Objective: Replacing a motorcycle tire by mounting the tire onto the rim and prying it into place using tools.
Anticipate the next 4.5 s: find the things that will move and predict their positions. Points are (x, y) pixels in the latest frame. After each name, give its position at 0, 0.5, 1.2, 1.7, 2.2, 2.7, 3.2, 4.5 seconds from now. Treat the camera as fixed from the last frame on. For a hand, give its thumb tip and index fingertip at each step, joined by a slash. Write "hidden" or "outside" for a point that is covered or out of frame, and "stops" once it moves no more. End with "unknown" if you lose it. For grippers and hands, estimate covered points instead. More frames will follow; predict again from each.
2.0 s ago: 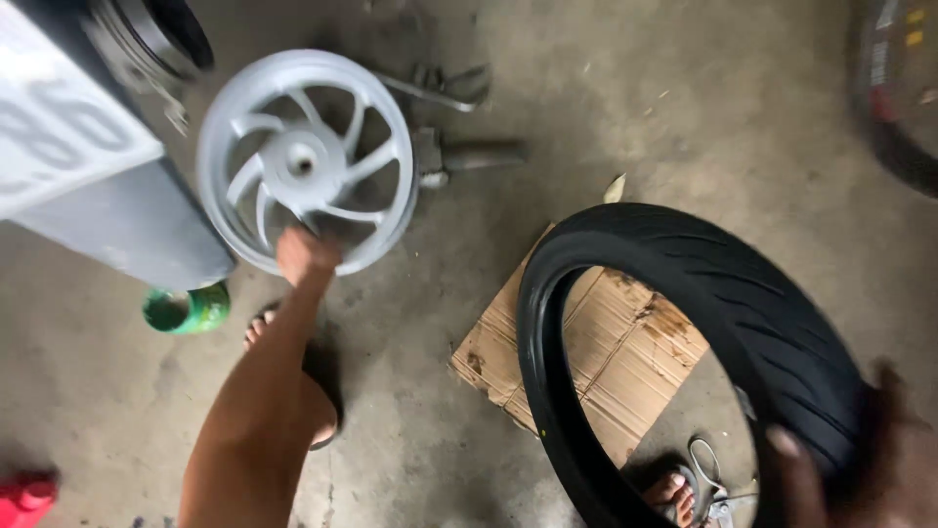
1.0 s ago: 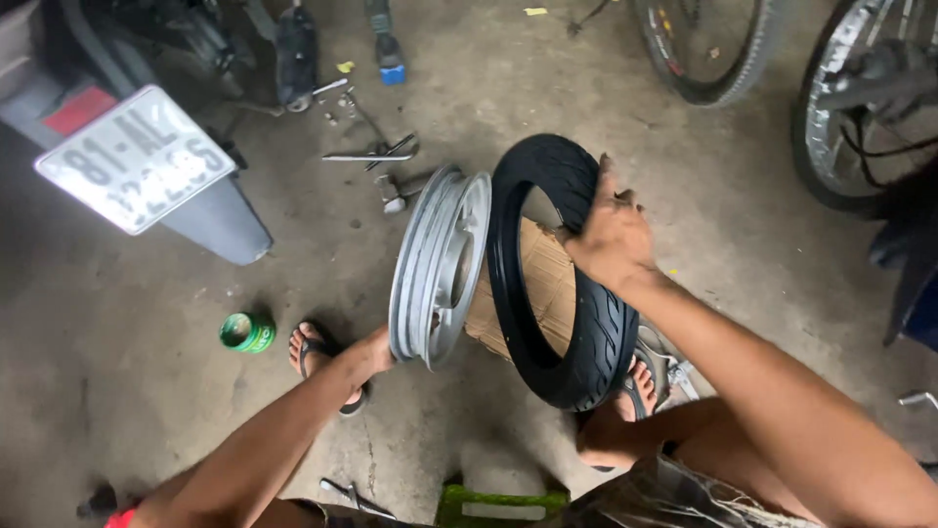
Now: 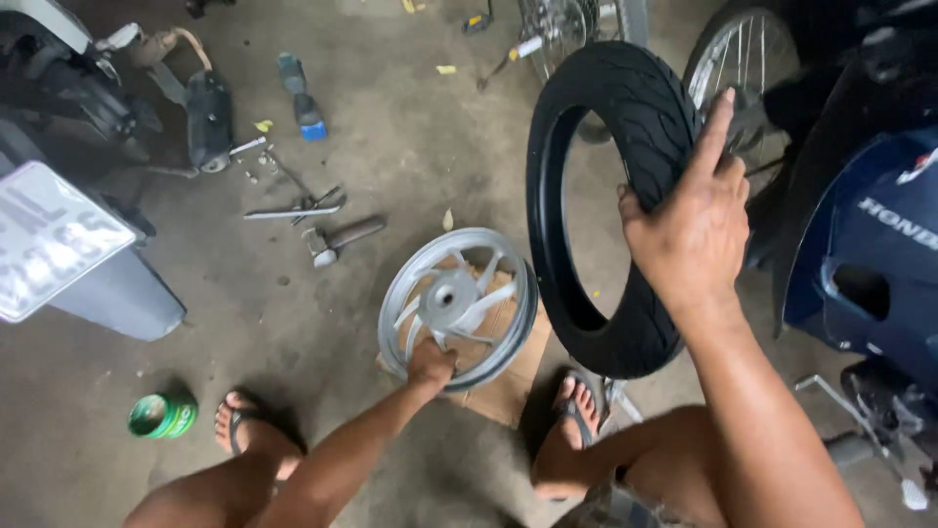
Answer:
silver alloy wheel rim: (456, 308) (452, 306) (462, 327) (479, 354) stops
black motorcycle tire: (616, 210) (642, 181) (568, 229) (539, 261) (505, 220) (500, 200) (484, 193) (464, 204)
left hand: (452, 356)/(440, 357) (449, 353)/(437, 350) (462, 353)/(454, 358) (413, 301)/(446, 299) (297, 238)/(330, 238) (262, 216)/(297, 212) (245, 221)/(285, 228) (228, 224)/(227, 182)
right hand: (633, 198)/(737, 104) (668, 191)/(787, 95) (598, 225)/(684, 102) (594, 251)/(694, 131) (735, 193)/(715, 208) (733, 207)/(709, 208) (724, 196)/(697, 202) (682, 209)/(658, 224)

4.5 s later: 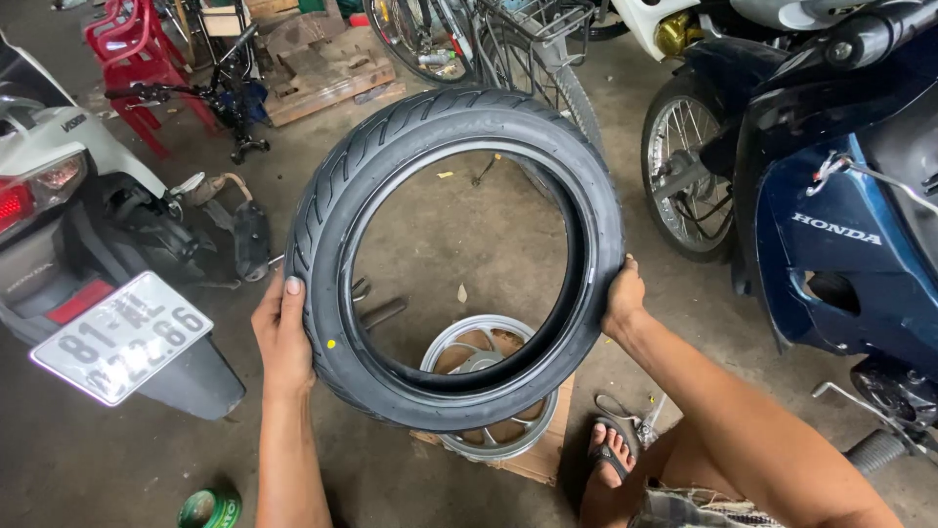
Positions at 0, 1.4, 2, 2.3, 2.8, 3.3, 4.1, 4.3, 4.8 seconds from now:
silver alloy wheel rim: (490, 386) (490, 386) (490, 386) (490, 386) (505, 362) (511, 358) (506, 355) (510, 349) (539, 283)
black motorcycle tire: (456, 260) (454, 270) (416, 268) (391, 283) (368, 340) (378, 364) (372, 367) (369, 371) (368, 382)
left hand: (298, 278)/(294, 255) (348, 299)/(302, 252) (342, 288)/(276, 229) (323, 307)/(263, 242) (362, 337)/(316, 303) (367, 339)/(314, 314) (366, 339)/(324, 306) (363, 340)/(321, 307) (365, 344)/(321, 316)
right hand: (624, 249)/(615, 266) (615, 274)/(608, 289) (585, 282)/(569, 297) (528, 291)/(533, 299) (481, 393)/(485, 380) (463, 418)/(468, 391) (451, 416)/(459, 397) (457, 398)/(465, 387) (561, 249)/(554, 250)

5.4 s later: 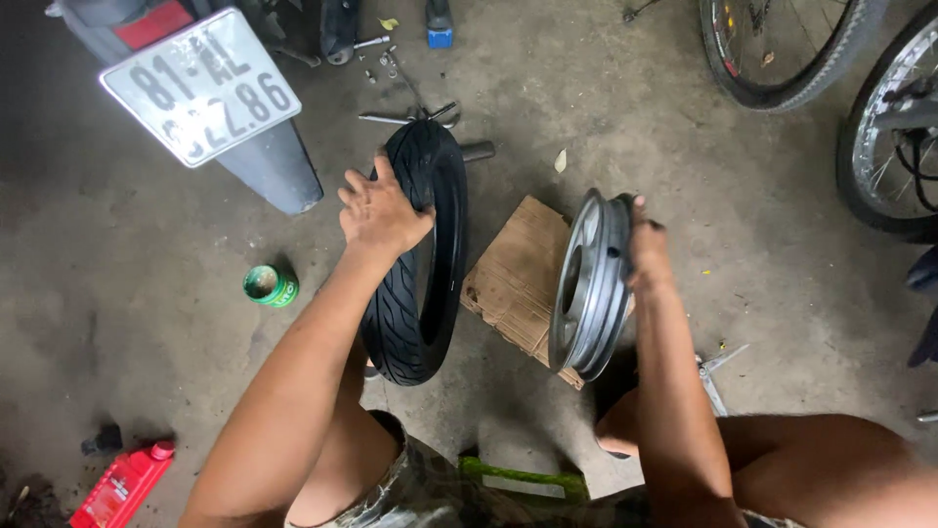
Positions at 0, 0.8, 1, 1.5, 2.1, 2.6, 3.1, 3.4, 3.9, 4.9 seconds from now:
silver alloy wheel rim: (592, 286) (636, 263) (639, 264) (660, 221) (696, 177) (731, 192) (744, 230) (743, 248) (736, 267) (773, 222)
black motorcycle tire: (415, 252) (483, 233) (504, 246) (506, 241) (509, 232) (517, 239) (540, 265) (561, 271) (561, 271) (529, 253)
left hand: (427, 208)/(378, 160) (502, 205)/(470, 125) (533, 197)/(499, 138) (532, 173)/(500, 142) (530, 160)/(496, 136) (525, 171)/(497, 138) (529, 236)/(585, 219) (572, 268)/(591, 283) (577, 261)/(593, 277) (538, 207)/(502, 171)
right hand: (637, 192)/(639, 218) (618, 204)/(608, 217) (617, 215)/(607, 227) (678, 213)/(681, 233) (608, 205)/(614, 203) (642, 208)/(615, 209) (688, 242)/(624, 226) (705, 242)/(640, 243) (682, 242)/(636, 265) (680, 225)/(668, 218)

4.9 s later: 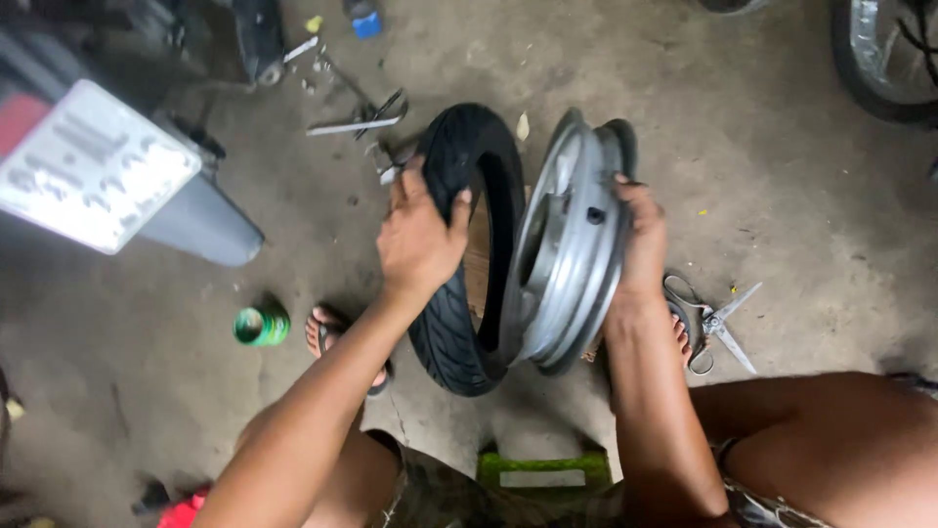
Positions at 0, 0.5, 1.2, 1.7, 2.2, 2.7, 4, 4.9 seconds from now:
silver alloy wheel rim: (569, 243) (535, 259) (533, 253) (531, 243) (518, 244) (528, 237) (542, 249) (514, 265)
black motorcycle tire: (466, 249) (454, 248) (464, 239) (463, 234) (461, 239) (464, 239) (485, 237) (541, 285)
left hand: (464, 200)/(419, 169) (456, 193)/(423, 161) (462, 198)/(430, 161) (453, 193)/(425, 157) (442, 183)/(411, 152) (476, 191)/(443, 171) (496, 173)/(500, 168) (633, 314)/(602, 296)
right hand: (616, 188)/(603, 182) (560, 203)/(553, 197) (553, 195)/(544, 193) (560, 198)/(553, 200) (538, 190)/(534, 193) (549, 186)/(558, 188) (555, 181)/(572, 180) (670, 288)/(644, 282)

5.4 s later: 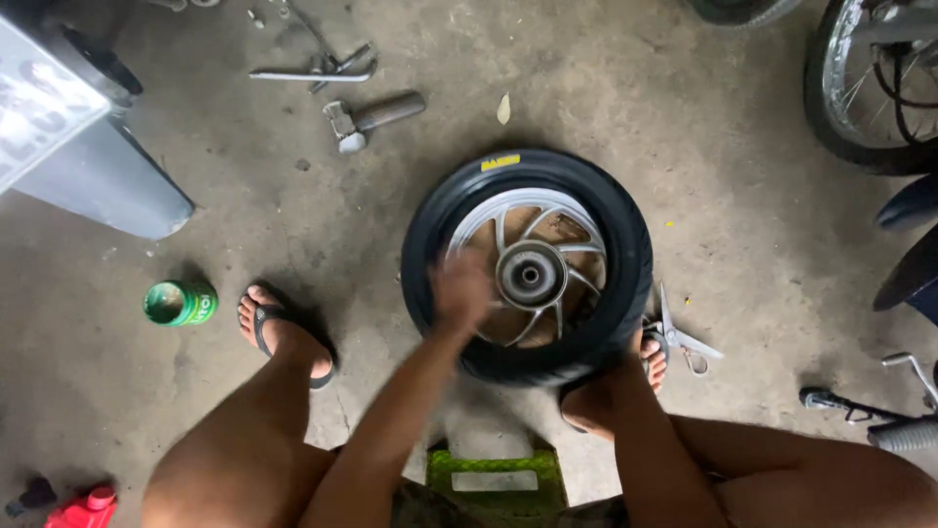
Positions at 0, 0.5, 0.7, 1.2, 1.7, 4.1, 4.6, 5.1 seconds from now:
black motorcycle tire: (526, 267) (503, 242) (503, 238) (498, 235) (503, 236) (516, 274) stops
left hand: (487, 273)/(472, 258) (423, 265)/(388, 263) (422, 255)/(389, 251) (426, 255)/(388, 249) (423, 254)/(406, 268) outside outside/(278, 522) outside
right hand: (649, 293)/(617, 278) (642, 288)/(594, 281) (632, 276)/(587, 271) (594, 256)/(612, 262) (588, 257)/(614, 262) unknown

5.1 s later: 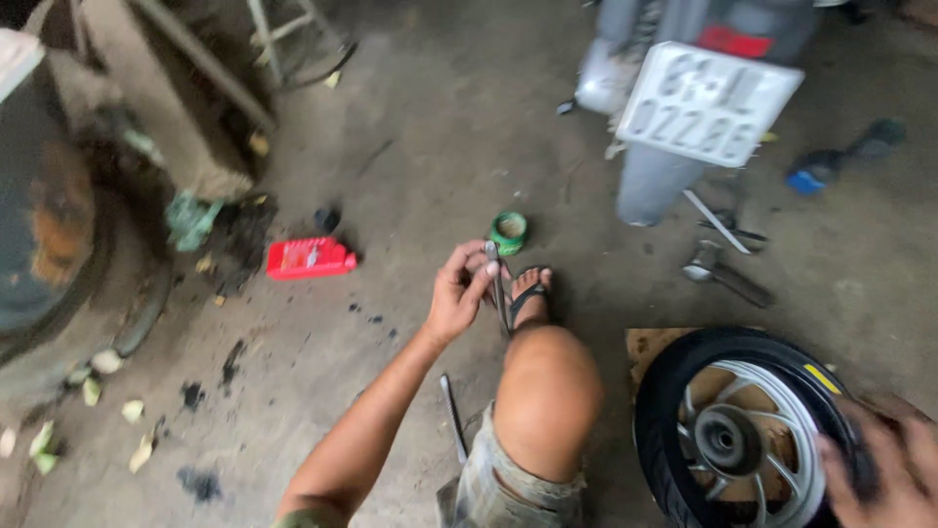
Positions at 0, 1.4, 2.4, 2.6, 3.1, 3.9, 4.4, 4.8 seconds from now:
black motorcycle tire: (750, 437) (750, 437) (743, 416) (739, 415) (703, 408) (717, 407) (733, 415) (729, 429)
metal tire lever: (498, 290) (894, 405) outside outside outside outside outside outside
left hand: (491, 270)/(490, 247) (879, 361)/(917, 258) (724, 338)/(690, 298) (722, 343)/(679, 309) (708, 339)/(669, 316) (715, 348)/(682, 326) (702, 344)/(682, 322) (717, 352)/(693, 333)
right hand: (819, 447)/(851, 408) (911, 494)/(901, 479) outside outside (779, 511)/outside (799, 509)/(846, 522) outside outside

